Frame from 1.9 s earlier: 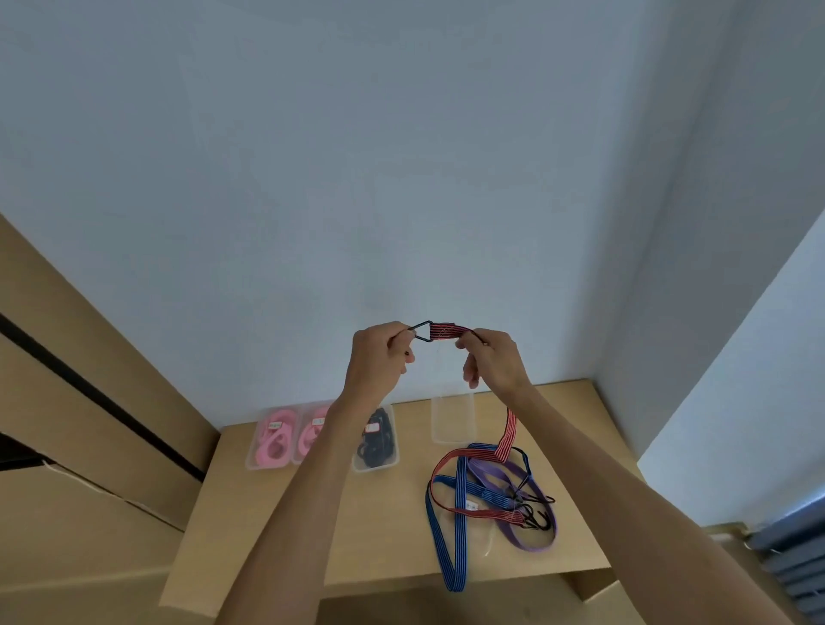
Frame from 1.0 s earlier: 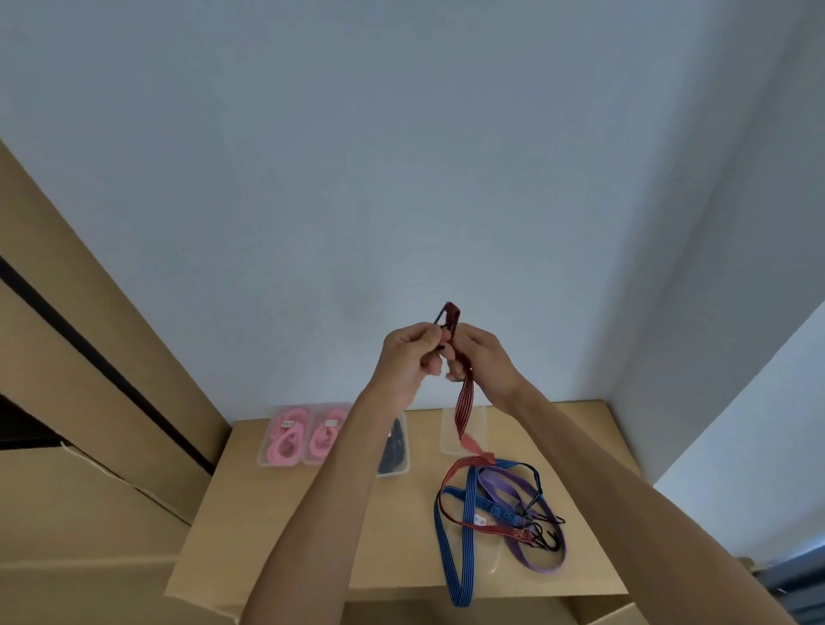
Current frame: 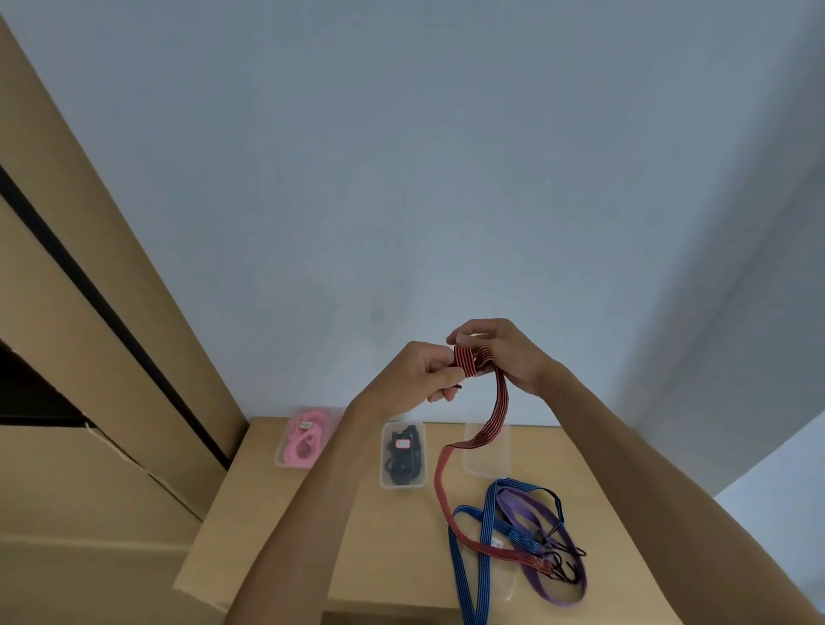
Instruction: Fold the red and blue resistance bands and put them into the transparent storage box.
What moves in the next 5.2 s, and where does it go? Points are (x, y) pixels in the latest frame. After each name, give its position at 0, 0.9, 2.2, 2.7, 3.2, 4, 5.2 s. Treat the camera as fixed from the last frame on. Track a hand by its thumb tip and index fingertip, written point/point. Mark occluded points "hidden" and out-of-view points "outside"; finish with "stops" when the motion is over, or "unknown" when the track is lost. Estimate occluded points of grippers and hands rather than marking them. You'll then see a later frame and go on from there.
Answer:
red striped resistance band with hooks: (480, 367) (434, 359) (449, 372) (469, 399) (482, 367) (448, 357) (498, 371)
left hand: (456, 370)/(455, 384) (406, 349)/(408, 360) (439, 370)/(440, 381) (446, 405)/(449, 415) (466, 372)/(467, 384) (428, 364)/(435, 375) (482, 376)/(484, 384)
right hand: (457, 338)/(452, 348) (431, 379)/(435, 360) (452, 391)/(453, 397) (473, 382)/(458, 378) (495, 376)/(476, 373) (467, 387)/(479, 398) (483, 358)/(489, 367)

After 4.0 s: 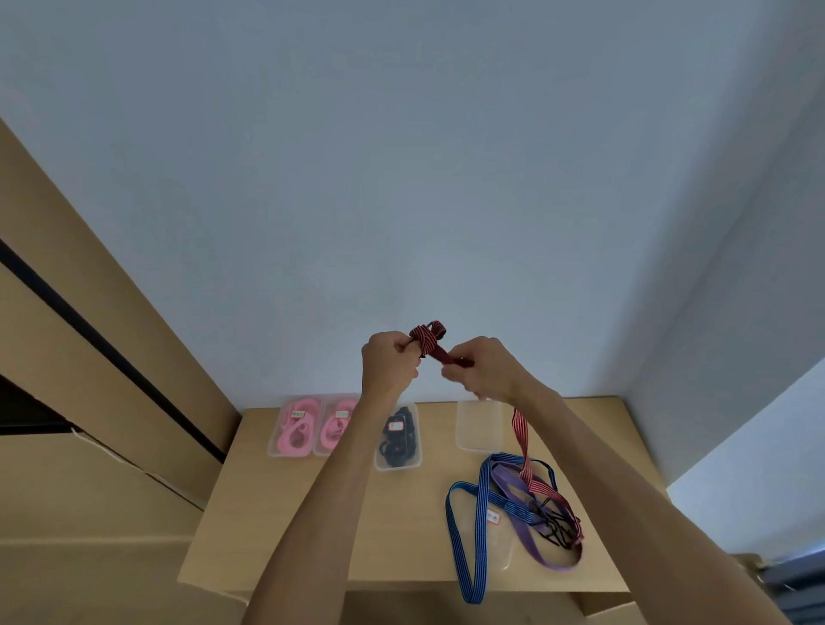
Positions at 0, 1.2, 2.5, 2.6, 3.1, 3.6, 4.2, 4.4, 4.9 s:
red striped resistance band with hooks: (429, 340) (480, 352) (478, 371) (478, 355) (479, 300) (480, 284) (525, 406) (535, 414) (512, 386)
left hand: (409, 348)/(417, 359) (463, 358)/(464, 368) (457, 374)/(450, 388) (457, 359)/(455, 373) (458, 309)/(467, 307) (466, 293)/(473, 299) (513, 407)/(522, 406) (513, 411)/(522, 416) (504, 390)/(512, 391)
right hand: (451, 369)/(463, 380) (463, 340)/(471, 348) (470, 344)/(472, 345) (475, 326)/(476, 338) (491, 322)/(471, 355) (486, 440)/(481, 436) (514, 405)/(515, 414) (534, 415)/(530, 420) (534, 461)/(509, 439)

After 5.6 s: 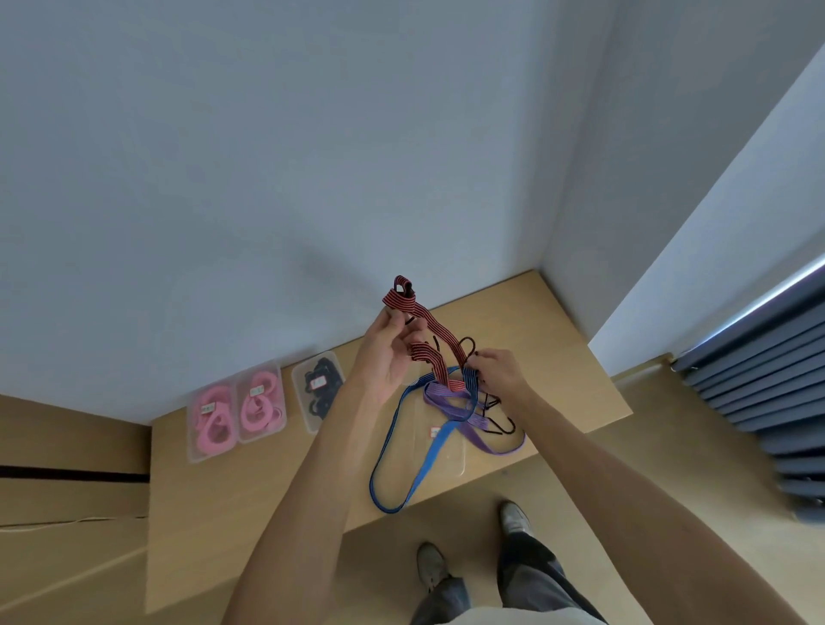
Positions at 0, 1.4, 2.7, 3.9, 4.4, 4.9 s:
red striped resistance band with hooks: (412, 312) (347, 272) (332, 310) (297, 326) (334, 298) (298, 278)
blue striped resistance band with hooks: (434, 445) (448, 457) stops
left hand: (402, 312)/(413, 307) (312, 267)/(317, 282) (295, 322)/(310, 328) (285, 319)/(286, 338) (297, 313)/(291, 333) (278, 291)/(279, 312)
right hand: (470, 362)/(465, 370) (353, 304)/(341, 290) (323, 298)/(312, 304) (312, 334)/(324, 346) (332, 276)/(314, 290) (312, 315)/(321, 343)

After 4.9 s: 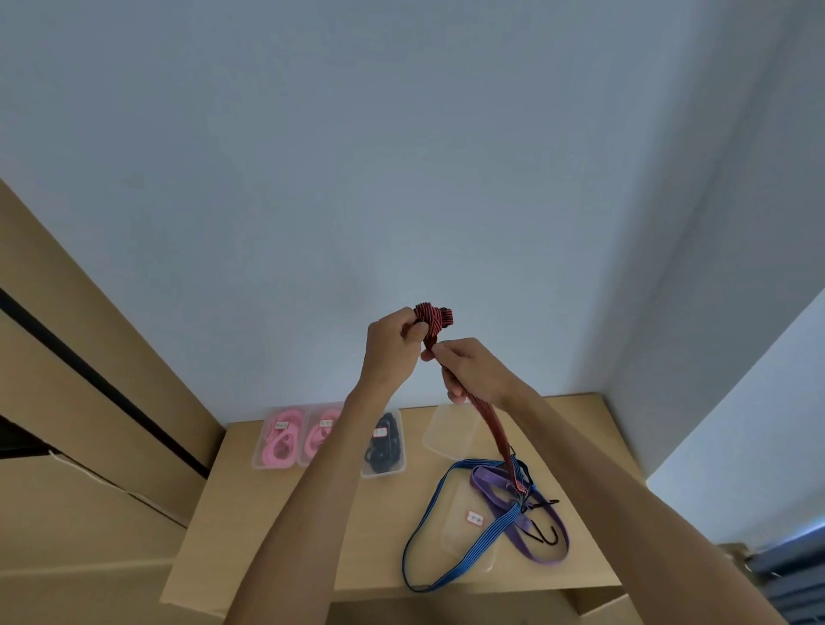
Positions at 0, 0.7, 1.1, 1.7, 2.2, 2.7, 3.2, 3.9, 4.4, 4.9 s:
red striped resistance band with hooks: (433, 322) (464, 348) (459, 343) (450, 332) (425, 349) (449, 359) (455, 314) (423, 344) (448, 360) (456, 351)
left hand: (415, 328)/(412, 342) (450, 347)/(455, 361) (442, 347)/(452, 355) (436, 339)/(447, 347) (409, 350)/(410, 363) (428, 359)/(417, 370) (440, 324)/(444, 337) (409, 349)/(410, 362) (429, 362)/(420, 372) (445, 356)/(452, 361)
right hand: (435, 350)/(434, 372) (459, 313)/(456, 333) (460, 338)/(440, 347) (460, 349)/(452, 362) (431, 373)/(430, 381) (452, 325)/(444, 332) (447, 341)/(438, 352) (439, 351)/(442, 354) (454, 339)/(445, 341) (447, 339)/(436, 342)

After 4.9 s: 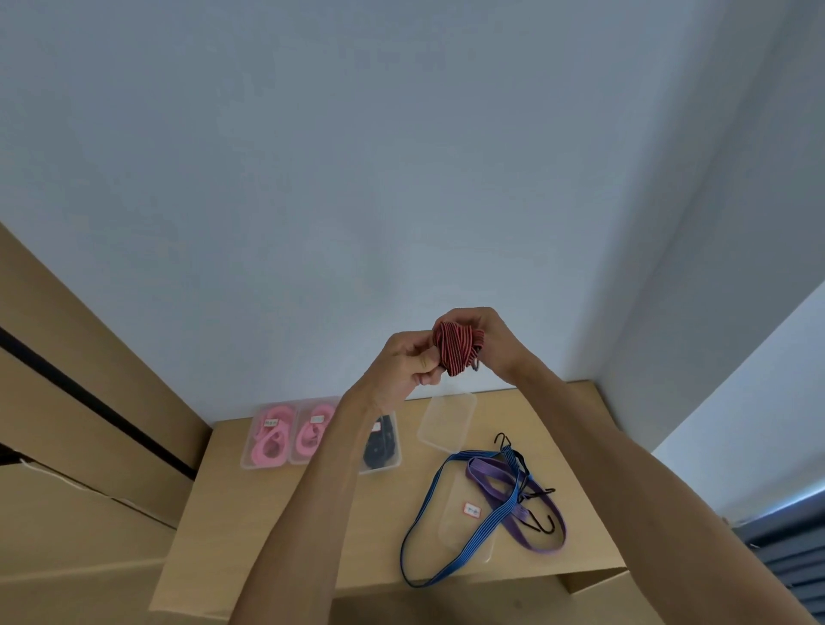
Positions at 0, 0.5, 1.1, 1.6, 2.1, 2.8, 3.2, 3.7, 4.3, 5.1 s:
red striped resistance band with hooks: (456, 347) (431, 307) (419, 306) (415, 314) (428, 321) (433, 316) (426, 310) (424, 307) (419, 302) (420, 297)
left hand: (445, 352)/(453, 357) (415, 321)/(425, 329) (409, 321)/(424, 317) (409, 325)/(420, 318) (419, 334)/(432, 323) (423, 332)/(430, 320) (415, 326)/(424, 322) (417, 320)/(424, 303) (410, 321)/(418, 315) (417, 313)/(422, 300)
right hand: (446, 334)/(435, 338) (445, 339)/(438, 320) (446, 343)/(435, 322) (442, 341)/(436, 333) (459, 314)/(470, 324) (457, 300)/(462, 315) (453, 305)/(455, 323) (448, 288)/(447, 302) (444, 290)/(442, 291) (421, 304)/(431, 281)

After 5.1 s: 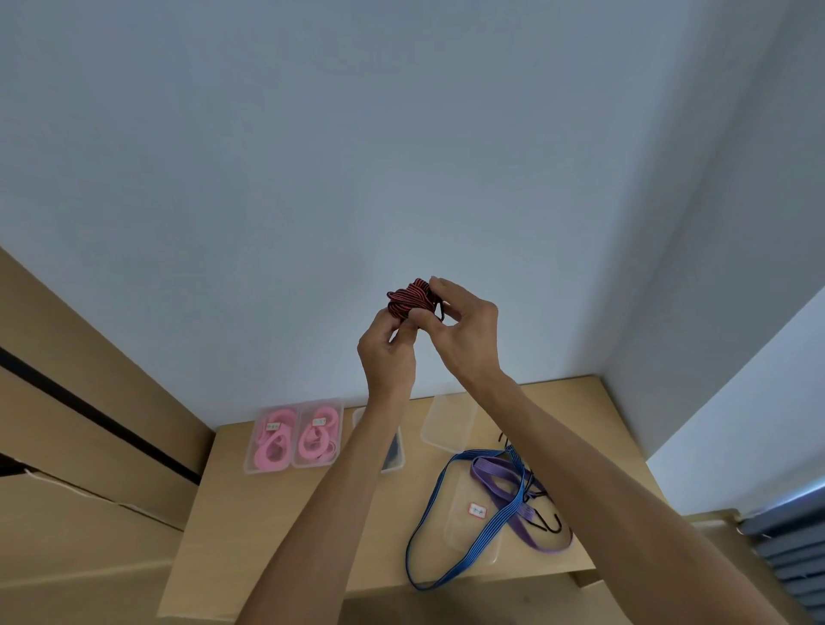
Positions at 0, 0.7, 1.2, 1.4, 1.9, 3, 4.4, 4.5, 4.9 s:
red striped resistance band with hooks: (414, 300) (422, 323) (454, 341) (464, 343) (462, 350) (450, 391) (457, 402) stops
left hand: (412, 317)/(417, 304) (409, 330)/(407, 319) (437, 339)/(440, 325) (447, 334)/(449, 332) (464, 360)/(451, 344) (437, 396)/(443, 388) (447, 409)/(447, 399) stops
right hand: (415, 308)/(424, 284) (435, 326)/(446, 294) (476, 329)/(470, 320) (488, 333)/(483, 316) (465, 353)/(465, 346) (460, 379)/(459, 381) (464, 416)/(460, 396) stops

